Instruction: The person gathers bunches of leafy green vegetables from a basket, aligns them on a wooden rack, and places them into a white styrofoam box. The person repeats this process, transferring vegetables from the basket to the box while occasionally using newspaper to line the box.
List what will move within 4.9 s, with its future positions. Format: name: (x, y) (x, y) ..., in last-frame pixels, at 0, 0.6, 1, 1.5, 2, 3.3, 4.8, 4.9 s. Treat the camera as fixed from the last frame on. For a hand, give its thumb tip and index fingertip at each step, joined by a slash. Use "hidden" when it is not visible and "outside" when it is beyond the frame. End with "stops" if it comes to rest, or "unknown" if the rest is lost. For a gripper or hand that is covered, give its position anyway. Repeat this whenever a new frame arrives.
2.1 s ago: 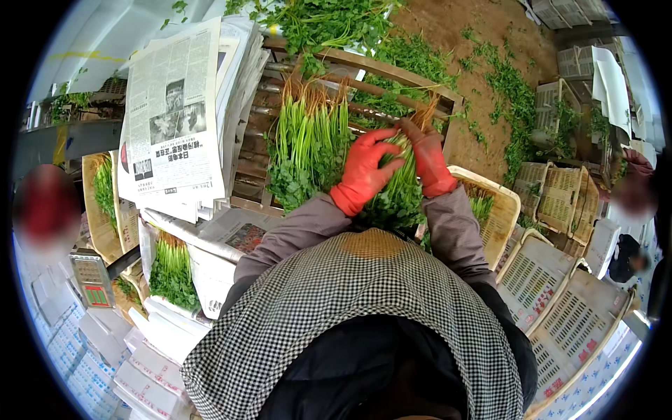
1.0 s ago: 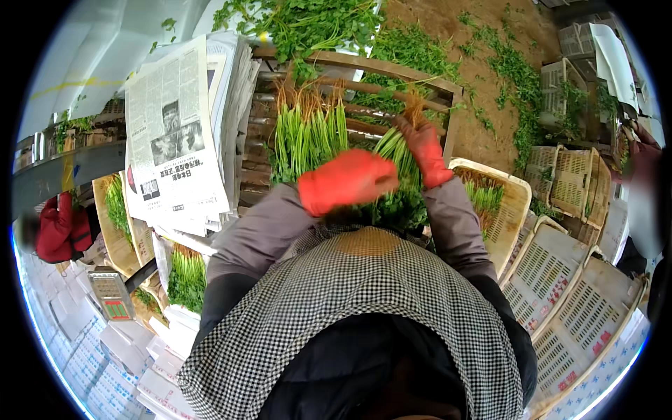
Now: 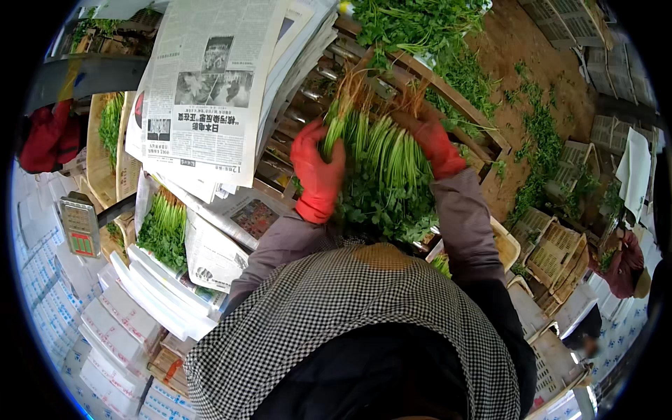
bunch of leafy greens with roots: (395, 166) (381, 168) (381, 166) (383, 184) (391, 197) (401, 212) (573, 172) (575, 150)
left hand: (341, 142)/(329, 130) (349, 117)/(321, 91) (364, 137)/(342, 103) (349, 159)/(364, 138) (363, 166)/(375, 146) (404, 201)/(406, 179) (305, 132)/(316, 142) (319, 100)/(329, 111)
right hand: (393, 114)/(391, 100) (384, 114)/(382, 108) (374, 114)/(365, 103) (390, 149)/(383, 129) (407, 161)/(403, 135) (408, 154)/(410, 148) (593, 206)/(588, 187) (587, 172)/(586, 164)

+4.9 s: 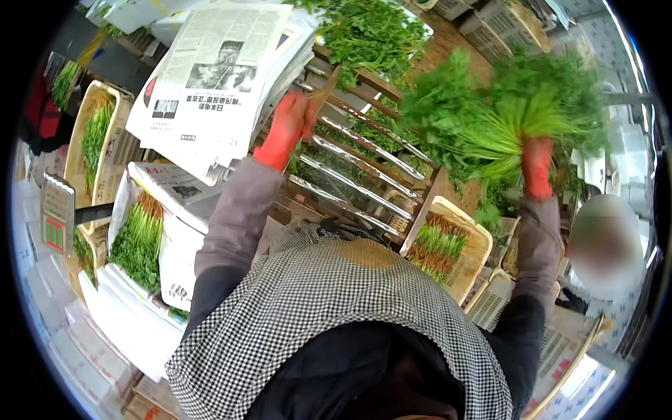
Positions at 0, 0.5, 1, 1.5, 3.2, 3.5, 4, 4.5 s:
bunch of leafy greens with roots: (509, 118) (400, 144) (357, 178) (369, 173) (373, 155) (379, 150) (379, 150) (374, 164)
left hand: (299, 96)/(307, 106) (389, 199)/(400, 112) (345, 151)/(338, 128) (353, 160)/(348, 144) (369, 168)/(368, 140) (370, 205)/(385, 191) (369, 210)/(387, 197) (344, 159)/(344, 131)
right hand: (523, 126)/(521, 123) (430, 157)/(436, 142) (401, 143)/(400, 139) (386, 181)/(399, 170) (377, 178)/(380, 172) (487, 200)/(478, 175) (389, 173)/(397, 161) (410, 175)/(412, 165)

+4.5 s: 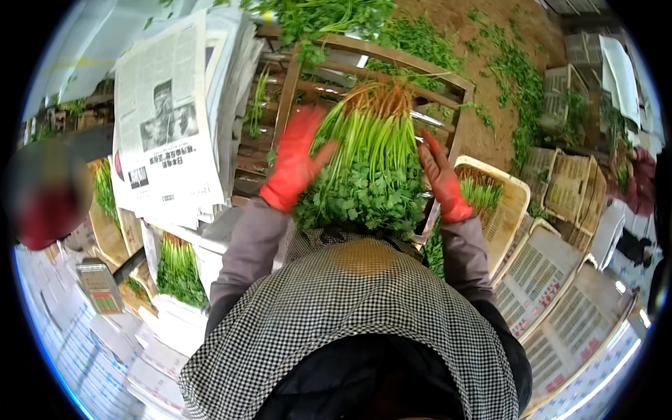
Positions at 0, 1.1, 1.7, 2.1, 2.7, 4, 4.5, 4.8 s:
bunch of leafy greens with roots: (368, 160) (184, 280) (210, 272) (186, 259) (186, 255) hidden hidden hidden
bunch of leafy greens with roots: hidden hidden hidden hidden hidden (395, 245) (428, 252) (439, 255)
left hand: (336, 151)/(327, 119) (217, 293)/(140, 310) (203, 267)/(194, 254) (192, 262)/(181, 255) (182, 257)/(174, 252) (405, 231)/(408, 225) (412, 280)/(432, 285) (422, 270)/(432, 270)
right hand: (420, 151)/(424, 132) (234, 243)/(213, 228) (215, 275)/(212, 273) (213, 276)/(203, 266) (247, 278)/(245, 274) (388, 270)/(398, 270) (417, 283)/(416, 279) (438, 291)/(442, 286)

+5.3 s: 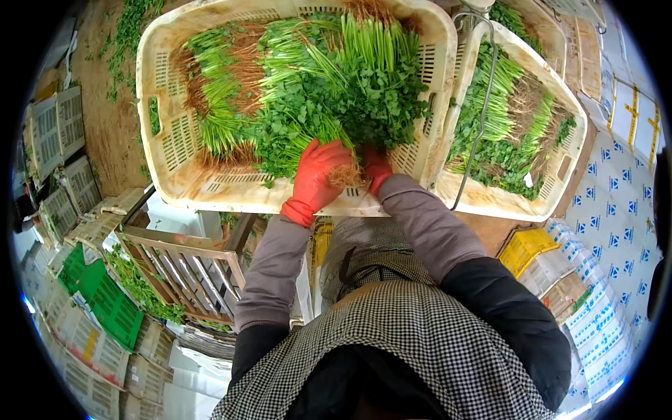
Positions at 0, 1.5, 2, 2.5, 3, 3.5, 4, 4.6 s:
bunch of leafy greens with roots: (313, 134) (270, 147) (263, 155) (193, 307) (241, 273) (231, 292) (192, 330) (205, 304)
left hand: (347, 176)/(353, 160) (248, 124)/(246, 101) (231, 166)/(240, 135) (162, 388)/(144, 368) (188, 286)/(193, 274) (188, 290)/(185, 278) (179, 327)/(172, 315) (176, 298)/(171, 286)
right hand: (357, 154)/(355, 149) (286, 132)/(271, 102) (356, 136)/(354, 117) (369, 152)/(373, 144) (247, 148)/(228, 155) (193, 313)/(207, 311) (140, 268)/(155, 257) (164, 353)/(158, 335)

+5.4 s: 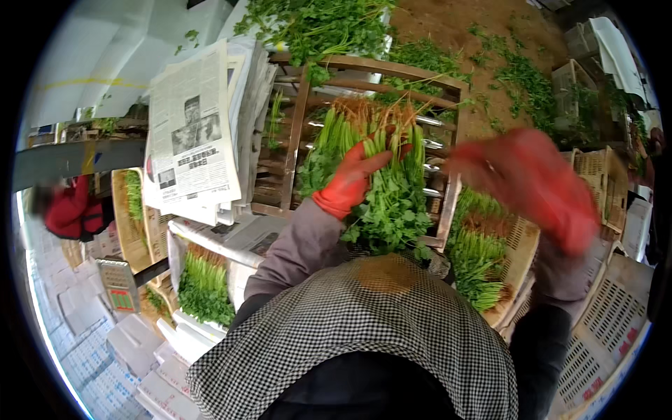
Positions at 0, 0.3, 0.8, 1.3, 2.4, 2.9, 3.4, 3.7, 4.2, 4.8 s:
bunch of leafy greens with roots: (368, 168) (370, 151) (371, 151) (373, 155) (385, 160) (378, 154) (375, 155) (368, 157) (360, 140) (380, 159)
left hand: (394, 153)/(405, 133) (430, 195)/(440, 188) (399, 188)/(412, 169) (384, 186)/(392, 168) (375, 137)/(368, 127) (357, 139)/(353, 136) (369, 151)/(372, 152) (376, 151)/(381, 156) (410, 73)/(442, 52) (355, 131)/(329, 103)
right hand: (455, 188)/(461, 145) (425, 153)/(411, 157) (404, 125)/(418, 127) (400, 123)/(404, 125) (403, 130)/(395, 116) (382, 114)/(380, 110) (384, 124)/(379, 113) (357, 117)/(368, 111) (415, 123)/(416, 113) (391, 116)/(391, 106)

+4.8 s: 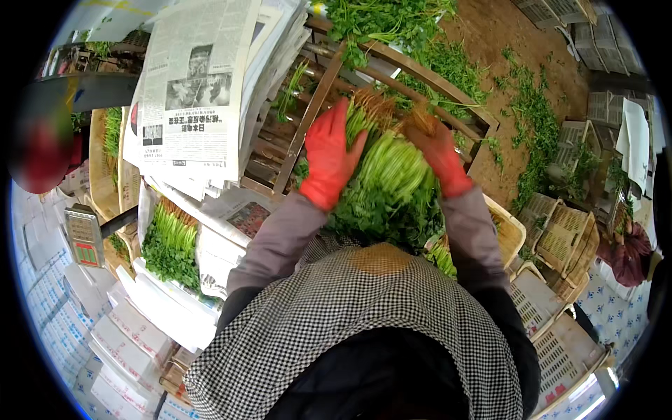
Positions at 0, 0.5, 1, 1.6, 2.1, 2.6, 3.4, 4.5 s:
bunch of leafy greens with roots: (386, 170) (402, 214) (423, 198) (374, 169) (381, 182) (396, 209) (406, 236) (391, 169)
left hand: (368, 135)/(351, 99) (400, 170)/(392, 151) (413, 175)/(410, 155) (355, 131)/(350, 110) (358, 146)/(363, 120) (371, 189)/(380, 158) (373, 295)/(423, 211) (374, 167)/(343, 135)
right hand: (409, 129)/(410, 115) (432, 193)/(424, 186) (418, 147)/(411, 144) (376, 117)/(370, 110) (390, 143)/(386, 132) (387, 168)/(383, 151) (416, 293)/(396, 267) (405, 177)/(443, 161)

